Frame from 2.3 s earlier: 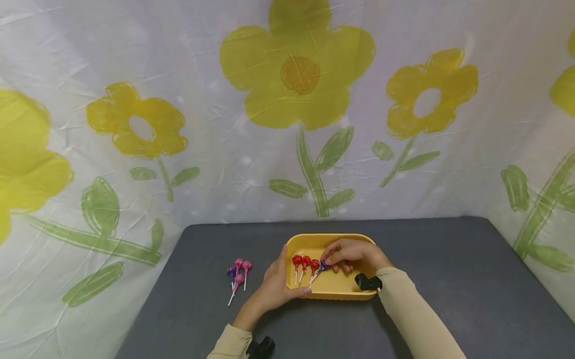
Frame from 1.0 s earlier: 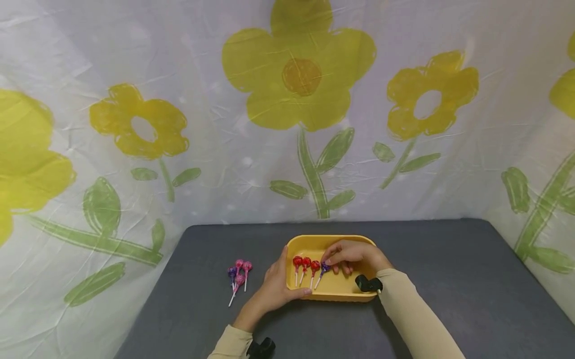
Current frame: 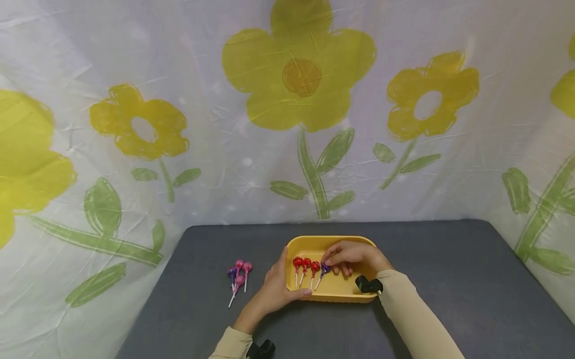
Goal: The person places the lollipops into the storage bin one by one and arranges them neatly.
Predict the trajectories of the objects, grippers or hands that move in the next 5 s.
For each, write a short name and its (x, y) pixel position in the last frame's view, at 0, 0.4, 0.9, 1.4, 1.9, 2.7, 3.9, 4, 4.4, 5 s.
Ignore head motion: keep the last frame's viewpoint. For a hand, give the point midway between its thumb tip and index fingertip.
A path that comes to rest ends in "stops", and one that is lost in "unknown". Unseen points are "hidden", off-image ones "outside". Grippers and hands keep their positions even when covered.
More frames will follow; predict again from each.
purple lollipop: (232, 276) (232, 276) (232, 276) (232, 276) (232, 276) (232, 276) (232, 276) (232, 276) (231, 274) (232, 253)
left hand: (292, 266) (293, 267) (293, 266) (293, 266) (293, 266) (292, 268) (227, 263) (226, 266) (228, 269) (233, 248)
right hand: (318, 263) (319, 263) (319, 263) (319, 263) (318, 264) (323, 258) (362, 267) (362, 267) (367, 268) (367, 269)

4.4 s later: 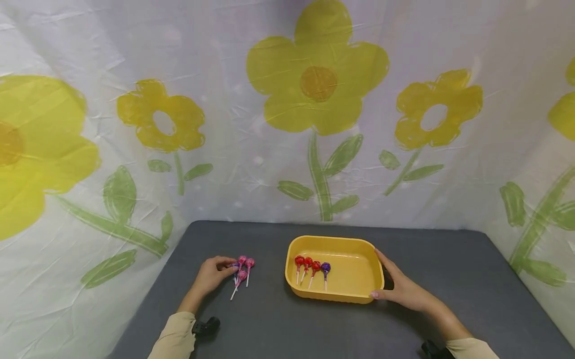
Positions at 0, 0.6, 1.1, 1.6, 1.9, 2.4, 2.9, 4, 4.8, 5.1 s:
purple lollipop: (236, 267) (240, 247) (270, 233) (307, 230) (321, 231) (338, 240) (341, 248) (342, 257) (341, 262) (341, 263)
left hand: (232, 264) (239, 243) (268, 229) (304, 225) (318, 227) (332, 235) (335, 244) (337, 253) (337, 258) (337, 259)

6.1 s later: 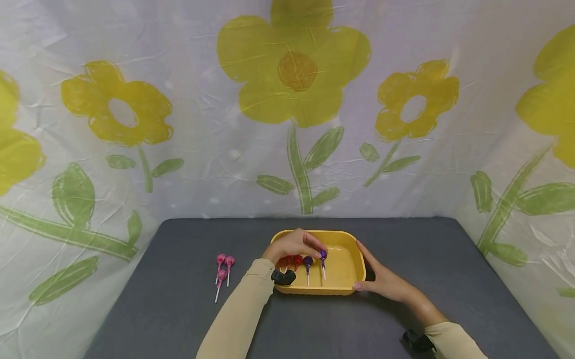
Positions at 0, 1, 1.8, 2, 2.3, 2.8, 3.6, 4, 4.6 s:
left hand: (319, 253) (316, 258) (315, 260) (315, 260) (314, 261) (313, 257) (282, 234) (244, 229) (217, 246)

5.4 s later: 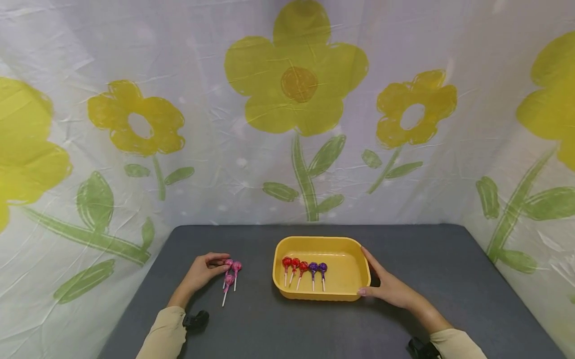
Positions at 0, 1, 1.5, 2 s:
pink lollipop: (228, 264) (232, 235) (286, 226) (312, 230)
left hand: (225, 260) (232, 233) (283, 224) (308, 227)

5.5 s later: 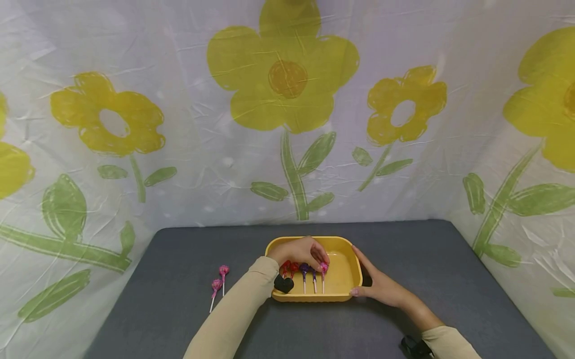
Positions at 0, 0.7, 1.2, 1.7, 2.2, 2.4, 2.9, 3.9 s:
left hand: (320, 267) (319, 267) (308, 261) (290, 260) (286, 263) (287, 261) (277, 251) (276, 264)

